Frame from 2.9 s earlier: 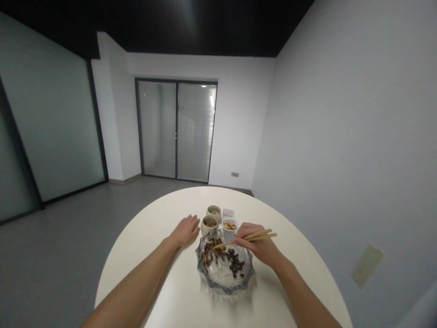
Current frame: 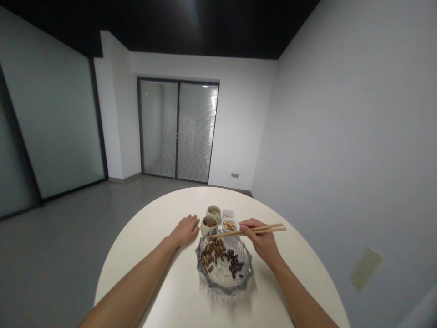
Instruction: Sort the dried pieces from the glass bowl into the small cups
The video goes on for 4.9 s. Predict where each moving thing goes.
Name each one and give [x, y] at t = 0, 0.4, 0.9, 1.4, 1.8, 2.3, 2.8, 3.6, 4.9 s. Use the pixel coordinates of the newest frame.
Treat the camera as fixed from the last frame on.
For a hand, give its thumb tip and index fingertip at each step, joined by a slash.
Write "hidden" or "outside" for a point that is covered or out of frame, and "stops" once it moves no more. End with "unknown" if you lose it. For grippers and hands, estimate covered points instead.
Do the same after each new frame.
pair of wooden chopsticks: [249, 231] [247, 226] [242, 226] [248, 231] [242, 234] [245, 233] [241, 234] [243, 234] [239, 216]
brown sunflower seed: [212, 237] [214, 220] hidden hidden hidden hidden hidden hidden hidden
right hand: [240, 225]/[239, 227] [237, 221]/[235, 222] [234, 222]/[232, 223] [238, 228]/[240, 232] [235, 230]/[237, 233] [236, 229]/[238, 232] [233, 231]/[235, 234] [235, 229]/[235, 230] [232, 212]/[233, 215]

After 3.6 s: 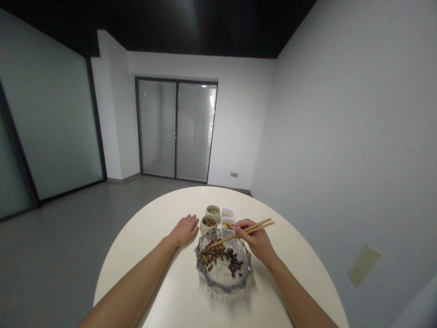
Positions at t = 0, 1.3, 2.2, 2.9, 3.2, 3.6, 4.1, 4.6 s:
pair of wooden chopsticks: [242, 232] [238, 215] [247, 229] [250, 229] [250, 228] [250, 228] [251, 221] [236, 224]
right hand: [235, 228]/[235, 228] [232, 211]/[232, 214] [238, 226]/[240, 230] [240, 226]/[240, 229] [240, 225]/[240, 227] [241, 224]/[241, 227] [241, 216]/[241, 218] [225, 221]/[224, 222]

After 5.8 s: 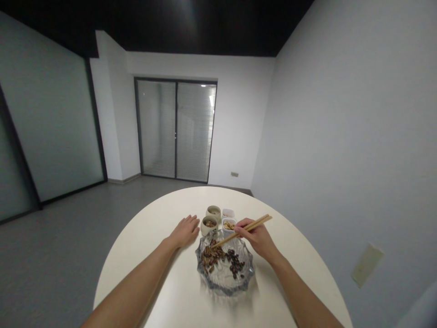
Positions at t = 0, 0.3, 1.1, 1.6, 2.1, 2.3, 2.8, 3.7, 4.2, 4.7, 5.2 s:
pair of wooden chopsticks: [242, 231] [244, 231] [239, 212] [232, 211] [254, 223] [254, 227] [247, 229] [255, 221] [237, 212] [236, 212] [259, 226]
brown sunflower seed: hidden hidden hidden hidden hidden hidden hidden [220, 229] [209, 219] hidden hidden
right hand: [234, 227]/[235, 230] [237, 225]/[236, 228] [232, 207]/[232, 207] [225, 207]/[225, 209] [243, 220]/[244, 223] [244, 223]/[245, 226] [237, 227]/[239, 229] [245, 217]/[246, 214] [230, 208]/[230, 206] [228, 208]/[230, 210] [251, 219]/[253, 222]

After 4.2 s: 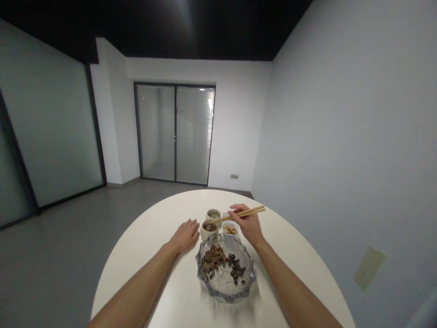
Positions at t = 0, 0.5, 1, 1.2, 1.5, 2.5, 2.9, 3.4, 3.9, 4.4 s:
pair of wooden chopsticks: [237, 216] [236, 216] [259, 229] [258, 230] [254, 234] [257, 230] [255, 210] [238, 209] [249, 214] [255, 231]
small dark dried piece: hidden hidden hidden hidden [229, 260] [226, 248] [221, 220] hidden hidden hidden
right hand: [229, 212]/[229, 209] [228, 212]/[230, 214] [251, 223]/[253, 226] [251, 224]/[252, 225] [246, 228]/[247, 228] [248, 224]/[250, 226] [247, 205]/[248, 207] [232, 205]/[232, 207] [239, 210]/[239, 212] [246, 228]/[250, 231]

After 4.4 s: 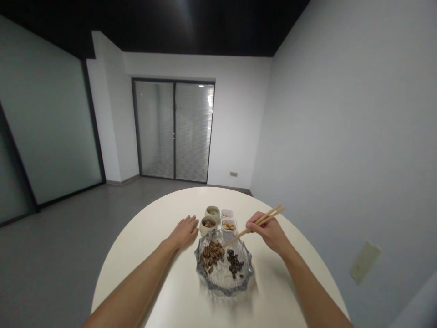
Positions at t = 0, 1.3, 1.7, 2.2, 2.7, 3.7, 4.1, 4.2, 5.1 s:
pair of wooden chopsticks: [254, 226] [249, 232] [250, 235] [250, 235] [250, 234] [236, 203] [239, 209] [244, 211] [246, 232]
small dark dried piece: hidden hidden hidden hidden [226, 262] [215, 207] hidden hidden hidden
left hand: [197, 229]/[199, 222] [197, 229]/[199, 222] [197, 229]/[199, 222] [197, 228]/[199, 221] [197, 228]/[199, 222] [196, 228]/[199, 222] [197, 228]/[199, 222] [197, 229]/[199, 222] [209, 239]/[205, 242]
right hand: [245, 223]/[249, 227] [238, 232]/[239, 232] [240, 232]/[241, 232] [240, 234]/[240, 233] [240, 234]/[240, 233] [228, 200]/[228, 201] [230, 207]/[229, 208] [234, 207]/[233, 208] [236, 232]/[236, 234]

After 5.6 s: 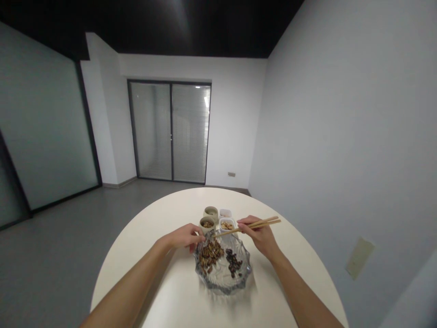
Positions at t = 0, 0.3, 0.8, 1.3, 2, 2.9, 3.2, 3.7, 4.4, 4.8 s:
pair of wooden chopsticks: [249, 227] [247, 222] [234, 217] [252, 224] [242, 231] [242, 225] [240, 224] [236, 226] [246, 225] [244, 229]
right hand: [238, 223]/[237, 224] [238, 217]/[237, 218] [227, 215]/[227, 215] [239, 221]/[240, 222] [232, 229]/[234, 231] [232, 221]/[231, 222] [232, 221]/[230, 221] [227, 223]/[226, 225] [237, 220]/[236, 221] [234, 228]/[233, 228]

